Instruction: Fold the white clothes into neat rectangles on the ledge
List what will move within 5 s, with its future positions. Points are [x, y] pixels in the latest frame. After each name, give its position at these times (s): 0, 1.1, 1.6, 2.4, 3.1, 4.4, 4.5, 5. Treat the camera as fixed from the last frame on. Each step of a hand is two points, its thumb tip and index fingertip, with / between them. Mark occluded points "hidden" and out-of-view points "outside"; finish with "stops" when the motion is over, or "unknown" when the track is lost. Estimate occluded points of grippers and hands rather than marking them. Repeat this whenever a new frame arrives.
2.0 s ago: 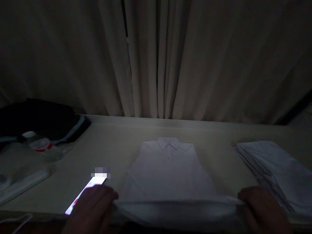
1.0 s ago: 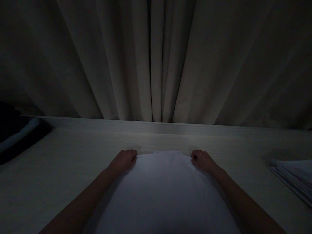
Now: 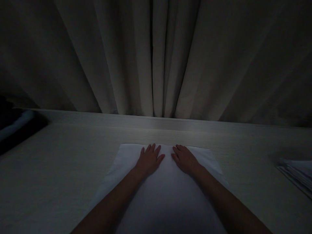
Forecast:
white sleeveless collared shirt: [165, 195] [165, 212] [167, 205] [166, 213] [166, 213] [166, 213] [166, 213] [164, 224]
left hand: [164, 156]/[161, 147] [139, 173]/[143, 171] [144, 155]/[145, 157] [169, 180]/[165, 162] outside outside outside [105, 176]/[106, 180]
right hand: [172, 154]/[173, 147] [192, 170]/[191, 171] [193, 158]/[190, 157] [177, 176]/[177, 161] outside outside outside [226, 181]/[224, 184]

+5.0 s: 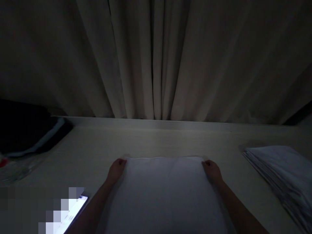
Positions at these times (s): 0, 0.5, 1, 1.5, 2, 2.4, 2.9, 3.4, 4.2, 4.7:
white sleeveless collared shirt: [164, 198] [164, 200] [165, 195] [168, 192] [165, 195] [166, 196] [166, 194] [164, 194] [169, 194] [173, 196]
left hand: [125, 160]/[125, 163] [129, 156]/[127, 156] [154, 158]/[154, 153] [163, 166]/[163, 158] [161, 174]/[165, 165] [164, 163]/[166, 161] [160, 165]/[162, 162] [165, 165]/[168, 162] [167, 158]/[166, 156] [166, 153]/[165, 151]
right hand: [203, 162]/[203, 165] [203, 159]/[203, 160] [176, 156]/[179, 157] [181, 159]/[179, 159] [183, 181]/[178, 178] [179, 168]/[185, 173] [177, 160]/[170, 158] [174, 159]/[171, 157] [199, 157]/[199, 157] [202, 154]/[202, 154]

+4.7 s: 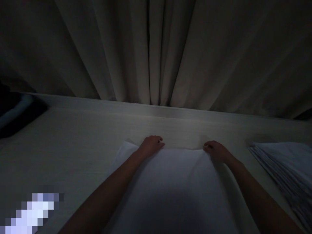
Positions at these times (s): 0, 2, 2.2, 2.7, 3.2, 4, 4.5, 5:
white sleeveless collared shirt: [168, 194] [165, 209] [165, 209] [162, 205] [161, 201] [161, 198] stops

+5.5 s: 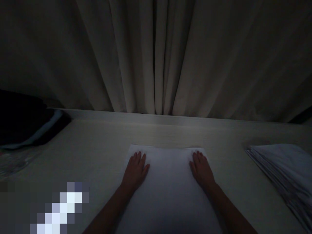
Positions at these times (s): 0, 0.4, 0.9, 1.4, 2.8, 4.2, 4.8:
white sleeveless collared shirt: [168, 192] [168, 192] [168, 201] [168, 207] [178, 222] [168, 201] [168, 204]
left hand: [147, 167]/[144, 156] [134, 182]/[135, 169] outside outside [101, 166]/[103, 160] outside outside
right hand: [192, 163]/[195, 155] [205, 174]/[206, 164] outside outside [247, 159]/[243, 147] outside outside

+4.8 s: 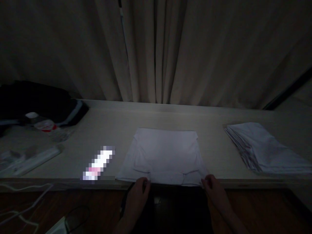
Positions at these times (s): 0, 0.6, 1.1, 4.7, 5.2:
white sleeveless collared shirt: [166, 157] [166, 158] [166, 157] [160, 151] [152, 148]
left hand: [149, 183]/[149, 181] [150, 167]/[150, 172] [150, 172]/[149, 177] [199, 136]/[191, 135] [187, 131]/[186, 129]
right hand: [202, 180]/[204, 181] [182, 170]/[183, 176] [181, 174]/[182, 183] [189, 160]/[189, 156] [175, 153]/[176, 149]

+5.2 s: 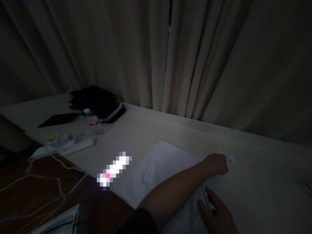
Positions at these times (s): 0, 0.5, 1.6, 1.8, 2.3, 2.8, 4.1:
white sleeveless collared shirt: [168, 175] [150, 151] [170, 195] [176, 200] [171, 192] stops
right hand: [200, 200]/[201, 188] [146, 157]/[148, 154] [216, 206]/[214, 206] [217, 199]/[216, 195] [184, 171]/[186, 163] [171, 179]/[173, 166] [190, 187]/[193, 174]

